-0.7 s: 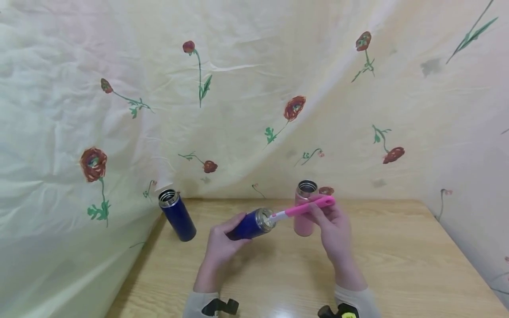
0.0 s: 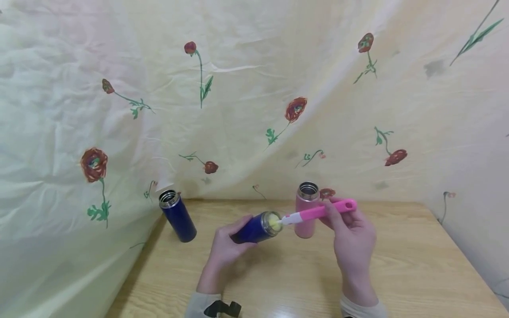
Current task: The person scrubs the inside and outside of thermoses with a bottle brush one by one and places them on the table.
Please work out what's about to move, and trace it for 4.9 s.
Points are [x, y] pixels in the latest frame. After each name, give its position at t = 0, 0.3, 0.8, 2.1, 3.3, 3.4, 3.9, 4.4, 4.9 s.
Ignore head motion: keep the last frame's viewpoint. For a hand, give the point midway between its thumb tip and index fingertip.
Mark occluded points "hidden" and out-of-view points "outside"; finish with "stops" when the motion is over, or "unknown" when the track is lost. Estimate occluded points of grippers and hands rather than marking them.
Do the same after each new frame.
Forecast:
pink-handled bottle brush with yellow sponge: [297, 217] [302, 218] [308, 220] [288, 228] [273, 232] [276, 231] [288, 226] [293, 224] [304, 219]
right hand: [335, 201] [343, 202] [352, 205] [321, 223] [299, 227] [307, 224] [324, 220] [334, 213] [352, 208]

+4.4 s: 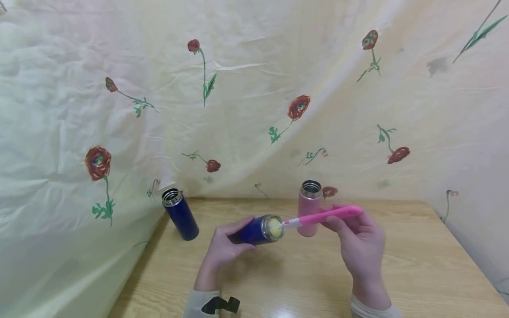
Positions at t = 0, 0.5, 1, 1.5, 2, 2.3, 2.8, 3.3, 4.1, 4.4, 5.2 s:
pink-handled bottle brush with yellow sponge: [297, 222] [308, 217] [307, 220] [301, 225] [279, 230] [279, 227] [286, 222] [296, 221] [309, 226] [309, 223] [308, 217]
right hand: [338, 211] [356, 206] [354, 209] [341, 216] [305, 222] [300, 221] [316, 210] [335, 209] [354, 212] [357, 211] [351, 206]

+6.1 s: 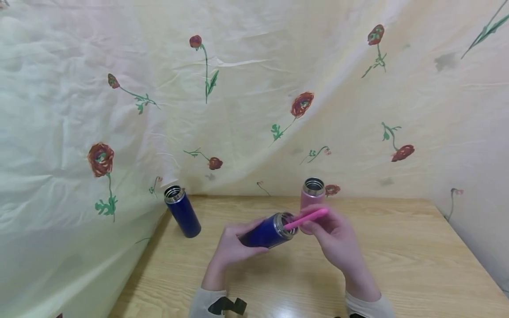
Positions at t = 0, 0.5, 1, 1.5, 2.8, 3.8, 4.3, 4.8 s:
blue thermos: [268, 232] [266, 229] [268, 232] [261, 233] [251, 225] [254, 228] [255, 226] [252, 222]
pink-handled bottle brush with yellow sponge: [287, 227] [291, 222] [312, 219] [324, 219] [370, 202] [328, 205] [332, 202] [334, 202]
left hand: [275, 235] [274, 233] [275, 235] [270, 236] [256, 228] [260, 229] [260, 229] [258, 226]
right hand: [311, 220] [320, 213] [354, 204] [375, 203] [430, 202] [380, 197] stops

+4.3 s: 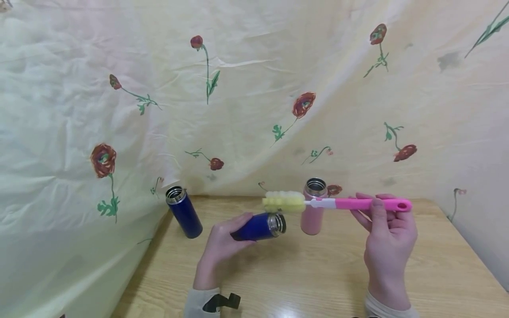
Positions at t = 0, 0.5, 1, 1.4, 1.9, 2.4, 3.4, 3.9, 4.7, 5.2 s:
blue thermos: [256, 227] [254, 222] [251, 217] [252, 218] [254, 219] [253, 219] [258, 225] [274, 229] stops
pink-handled bottle brush with yellow sponge: [333, 203] [335, 203] [332, 208] [331, 216] [334, 220] [337, 220] [351, 201] [349, 203] [346, 205] [340, 209]
left hand: [262, 230] [259, 226] [256, 220] [258, 221] [259, 223] [259, 223] [265, 216] [279, 216] stops
right hand: [384, 198] [386, 198] [378, 201] [376, 202] [380, 207] [387, 209] [413, 202] unknown

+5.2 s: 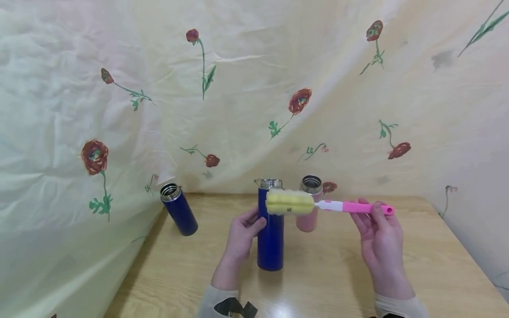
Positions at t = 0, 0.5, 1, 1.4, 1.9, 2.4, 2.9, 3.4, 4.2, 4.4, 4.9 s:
blue thermos: [270, 226] [268, 226] [264, 221] [260, 219] [264, 221] [276, 227] [278, 229] [281, 229] [273, 223] [269, 220] [264, 215]
pink-handled bottle brush with yellow sponge: [336, 206] [330, 212] [323, 223] [321, 231] [329, 220] [342, 206] [348, 204] [350, 201] [335, 213] [331, 217] [326, 228]
left hand: [274, 213] [270, 209] [266, 207] [262, 206] [267, 208] [282, 216] [287, 219] [285, 215] [273, 208] [269, 206] [264, 202]
right hand: [384, 205] [375, 205] [366, 209] [360, 212] [372, 207] [392, 205] [400, 206] [401, 207] [380, 207] [374, 207] [366, 208]

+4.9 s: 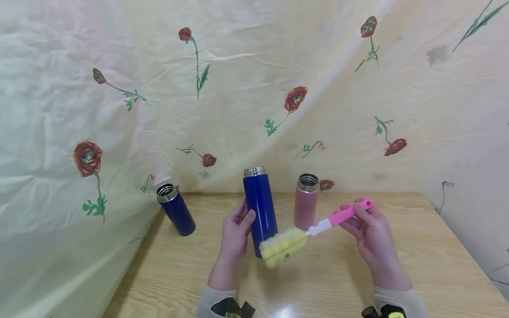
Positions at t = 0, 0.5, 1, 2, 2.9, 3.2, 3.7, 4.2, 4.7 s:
blue thermos: [261, 214] [263, 214] [272, 223] [275, 226] [263, 219] [264, 217] [265, 217] [267, 219] [272, 224]
pink-handled bottle brush with yellow sponge: [324, 225] [324, 230] [341, 206] [344, 202] [326, 223] [324, 230] [324, 231] [330, 219] [340, 206]
left hand: [261, 201] [262, 201] [272, 209] [282, 215] [269, 207] [268, 205] [265, 202] [267, 203] [273, 208]
right hand: [363, 205] [363, 205] [388, 201] [393, 203] [365, 205] [361, 207] [361, 206] [369, 203] [387, 200]

